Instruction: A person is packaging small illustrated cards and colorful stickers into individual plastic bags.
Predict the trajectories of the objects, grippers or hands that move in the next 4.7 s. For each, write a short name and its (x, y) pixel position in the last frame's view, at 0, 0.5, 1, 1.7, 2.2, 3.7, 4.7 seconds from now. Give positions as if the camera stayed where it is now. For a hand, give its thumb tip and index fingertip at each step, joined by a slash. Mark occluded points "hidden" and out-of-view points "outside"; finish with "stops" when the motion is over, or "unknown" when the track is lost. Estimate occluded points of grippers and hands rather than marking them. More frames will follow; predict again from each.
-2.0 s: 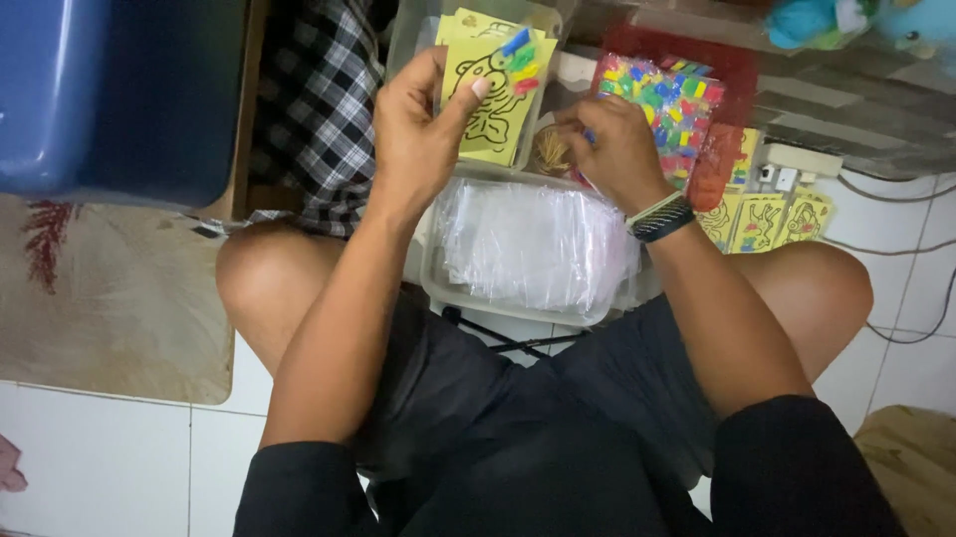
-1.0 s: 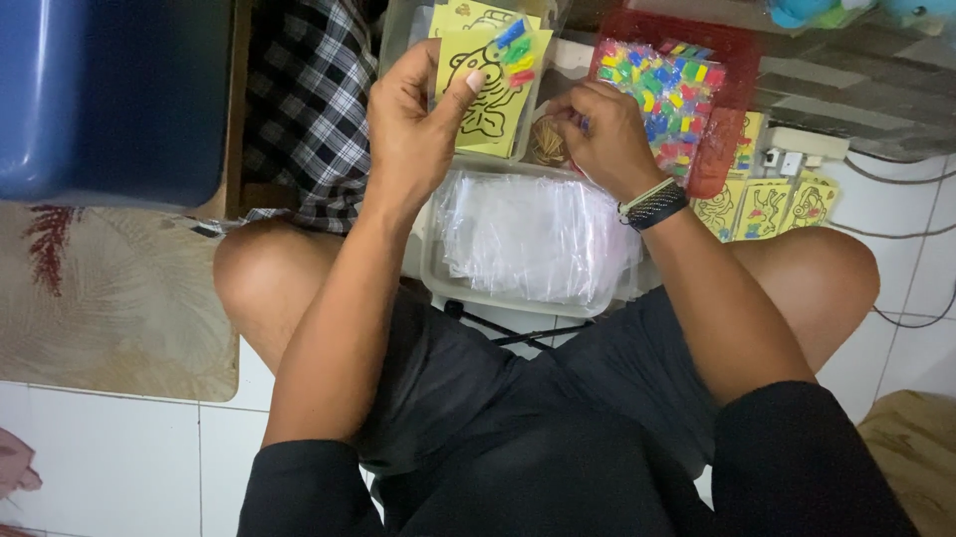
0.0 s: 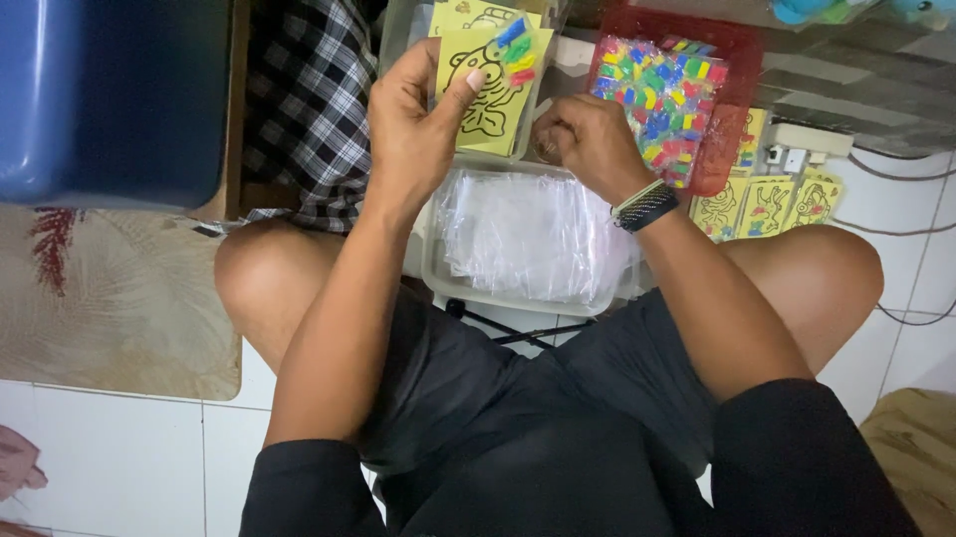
bagged yellow fish card with colorful packet: (491, 84) (490, 83) (489, 85) (519, 121) (536, 151) (532, 143) (536, 150)
wooden toothpick: hidden hidden hidden (669, 47) (585, 112) hidden hidden
left hand: (476, 80)/(473, 64) (474, 79)/(473, 66) (471, 78)/(471, 61) (507, 114)/(508, 92) (525, 152)/(526, 133) (515, 127)/(524, 124) (510, 120)/(518, 115)
right hand: (563, 133)/(546, 133) (562, 131)/(538, 118) (559, 124)/(555, 115) (708, 50)/(739, 44) (611, 99)/(629, 86) (605, 95)/(659, 27) (566, 134)/(569, 138)

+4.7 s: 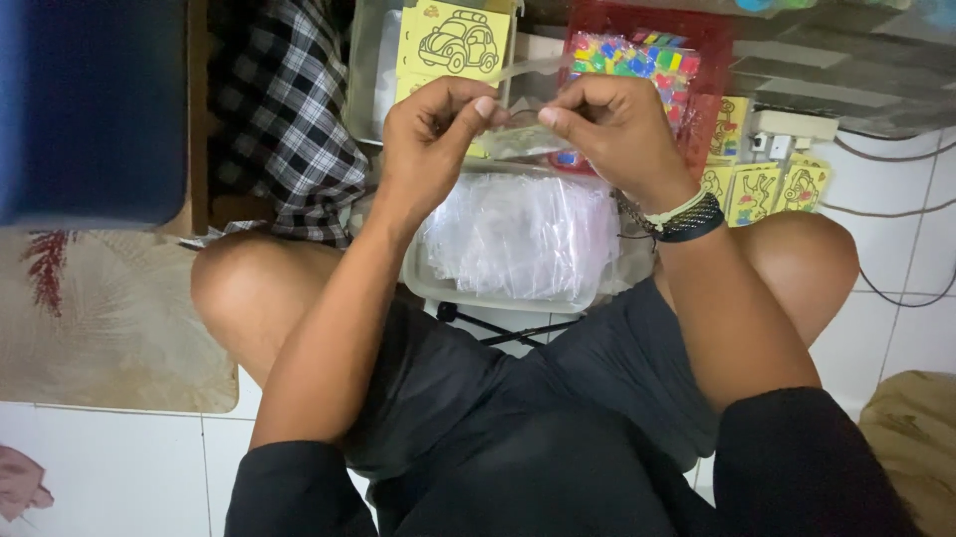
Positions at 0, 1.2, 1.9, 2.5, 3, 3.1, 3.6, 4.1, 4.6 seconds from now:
bagged yellow fish card with colorful packet: (515, 137) (506, 136) (507, 139) (517, 131) (561, 123) (573, 115) (848, 121) (741, 324) (747, 304)
left hand: (486, 107)/(494, 101) (480, 106)/(486, 78) (482, 123)/(489, 112) (477, 102)/(476, 101) (487, 205)/(488, 192) (497, 239)/(499, 223) (490, 234)/(502, 202) stops
right hand: (547, 119)/(550, 123) (548, 110)/(544, 82) (547, 116)/(555, 108) (556, 104)/(564, 93) (592, 88)/(600, 81) (612, 81)/(618, 74) (953, 127)/(953, 141) (772, 323)/(764, 317) (719, 297)/(753, 285)

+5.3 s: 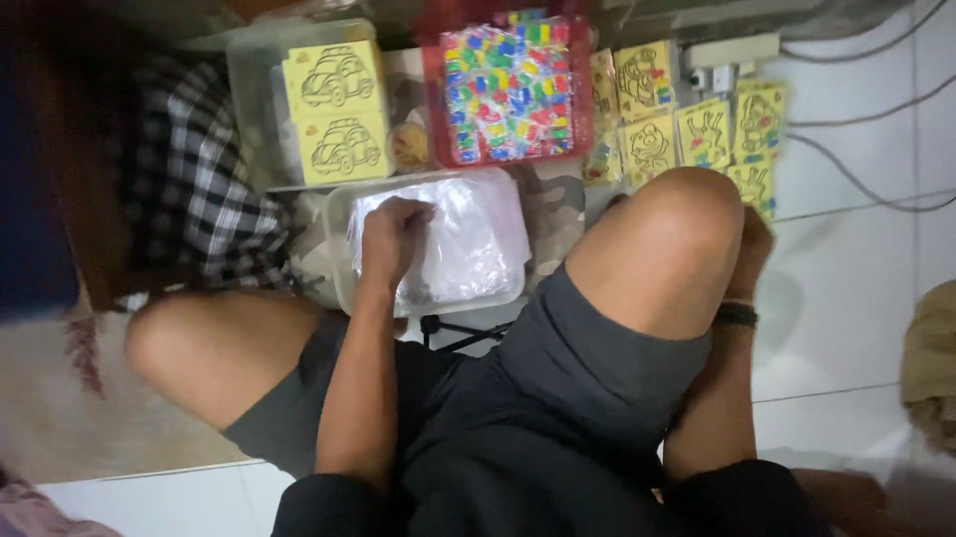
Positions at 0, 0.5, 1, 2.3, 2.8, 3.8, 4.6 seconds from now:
clear plastic bag: hidden (419, 202) (396, 166) (420, 163) (415, 162) (454, 189) (434, 139)
yellow car card: (333, 78) (333, 78) (333, 78) (333, 78) (333, 78) (272, 36) (377, 52)
left hand: (426, 216)/(431, 209) (392, 201)/(395, 191) (383, 191)/(366, 159) (405, 189)/(400, 169) (416, 187)/(410, 164) (443, 211)/(440, 183) (408, 177)/(408, 156)
right hand: (728, 208)/(732, 227) (429, 210)/(443, 135) (444, 170)/(442, 162) (436, 157)/(436, 133) (435, 179)/(432, 171) (310, 71)/(287, 31) (410, 75)/(398, 40)

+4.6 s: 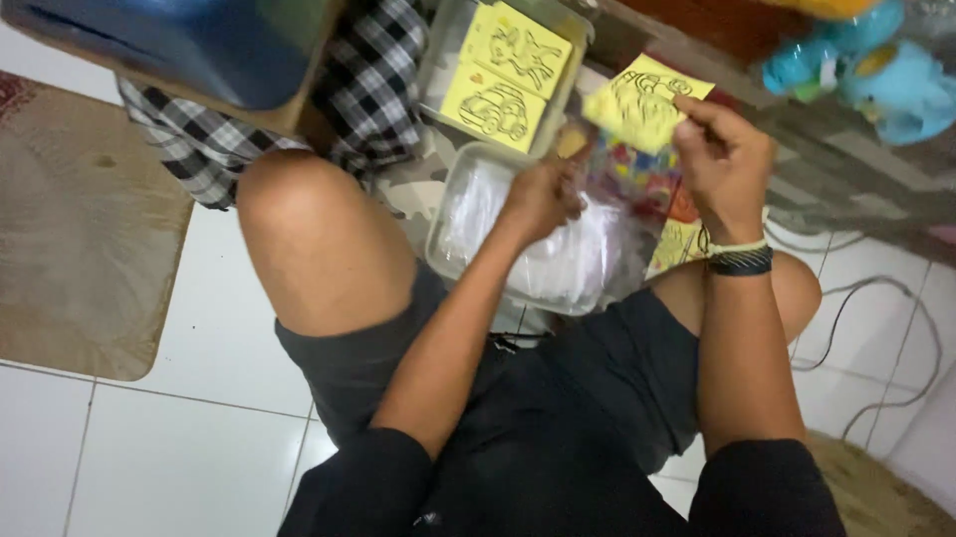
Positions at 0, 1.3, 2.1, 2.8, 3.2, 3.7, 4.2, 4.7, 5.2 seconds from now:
clear plastic bag: (615, 182) (611, 184) (592, 227) (574, 195) (564, 191) (569, 192) (592, 197) (593, 198) (601, 208)
yellow car card: (647, 101) (683, 170) (620, 243) (595, 204) (585, 201) (588, 203) (615, 208) (617, 210) (628, 218)
small multicolored packet: hidden hidden hidden hidden hidden (669, 162) (726, 144) (717, 133) (653, 182)
left hand: (574, 203)/(578, 186) (596, 208)/(598, 187) (590, 207)/(594, 187) (561, 205)/(564, 182) (552, 203)/(553, 188) (557, 203)/(558, 187) (578, 209)/(580, 190) (581, 212)/(583, 193) (590, 221)/(589, 209)
right hand: (682, 131)/(680, 102) (680, 171)/(698, 120) (617, 230)/(619, 207) (686, 147)/(692, 146) (628, 192)/(643, 178) (679, 168)/(676, 163) (738, 155)/(748, 142) (739, 145)/(754, 138) (670, 179)/(664, 165)

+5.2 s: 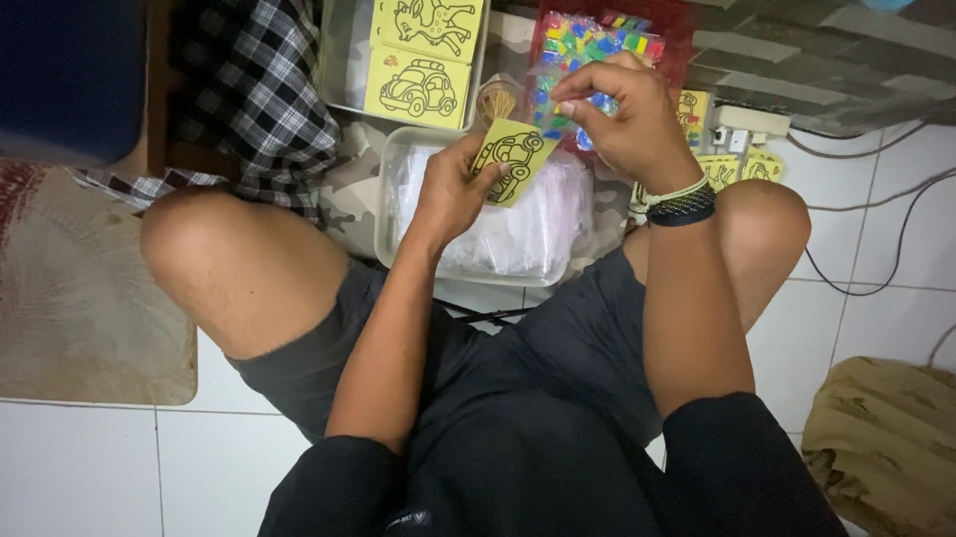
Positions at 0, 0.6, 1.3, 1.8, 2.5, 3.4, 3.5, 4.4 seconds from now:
clear plastic bag: (512, 155) (510, 150) (497, 155) (428, 101) (426, 99) (430, 98) (430, 99) (457, 130)
yellow car card: (512, 160) (509, 156) (497, 162) (423, 103) (422, 101) (425, 100) (425, 100) (456, 133)
small multicolored packet: (550, 116) (518, 162) (519, 179) (460, 109) (458, 107) (464, 105) (464, 105) (484, 149)
wooden toothpick: hidden hidden hidden hidden hidden (509, 90) (508, 89) (564, 64)
left hand: (502, 171)/(500, 158) (504, 167)/(506, 140) (491, 148)/(491, 125) (405, 91)/(394, 69) (407, 89)/(394, 65) (414, 85)/(401, 64) (414, 85)/(402, 63) (451, 122)/(445, 99)
right hand: (568, 111)/(557, 96) (573, 81)/(583, 45) (532, 123)/(531, 124) (508, 124)/(496, 95) (503, 121)/(496, 120) (516, 96)/(517, 93) (511, 94)/(523, 95) (581, 51)/(588, 44)

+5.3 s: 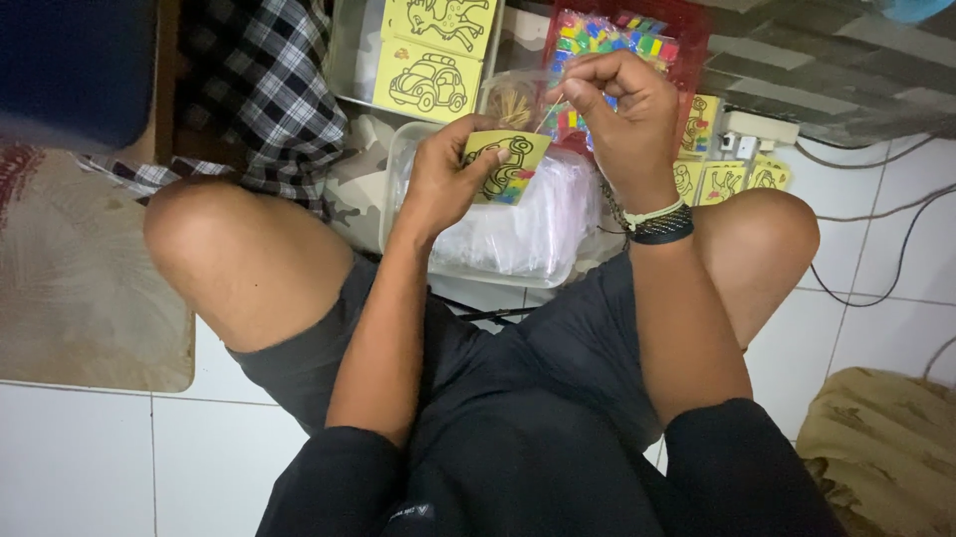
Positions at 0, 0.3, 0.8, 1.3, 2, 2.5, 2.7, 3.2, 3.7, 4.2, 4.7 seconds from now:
clear plastic bag: (505, 158) (502, 160) (495, 150) (498, 151) (493, 145) (497, 140) (500, 134) (508, 130) (534, 119) (683, 99) (842, 266)
yellow car card: (503, 166) (502, 166) (494, 156) (498, 161) (493, 145) (497, 140) (500, 134) (508, 130) (534, 119) (683, 99) (842, 266)
small multicolored packet: (515, 185) (517, 187) (515, 169) (519, 185) (516, 164) (520, 158) (522, 151) (531, 153) (557, 144) (697, 133) (841, 292)
wooden toothpick: (548, 115) (512, 128) hidden hidden hidden hidden hidden hidden hidden hidden hidden
left hand: (501, 157)/(502, 135) (504, 159)/(506, 134) (499, 149)/(497, 121) (466, 115)/(429, 51) (478, 128)/(477, 95) (476, 113)/(476, 100) (477, 112)/(476, 109) (481, 120)/(481, 105) (480, 116)/(487, 107) (497, 236)/(498, 219) (502, 235)/(523, 200)
right hand: (566, 90)/(576, 84) (520, 135)/(523, 135) (537, 118)/(537, 118) (549, 99)/(541, 119) (533, 125)/(529, 87) (541, 113)/(540, 101) (542, 115)/(546, 107) (557, 99)/(562, 91) (579, 104)/(582, 96) (735, 96)/(753, 81) (879, 285)/(887, 281)

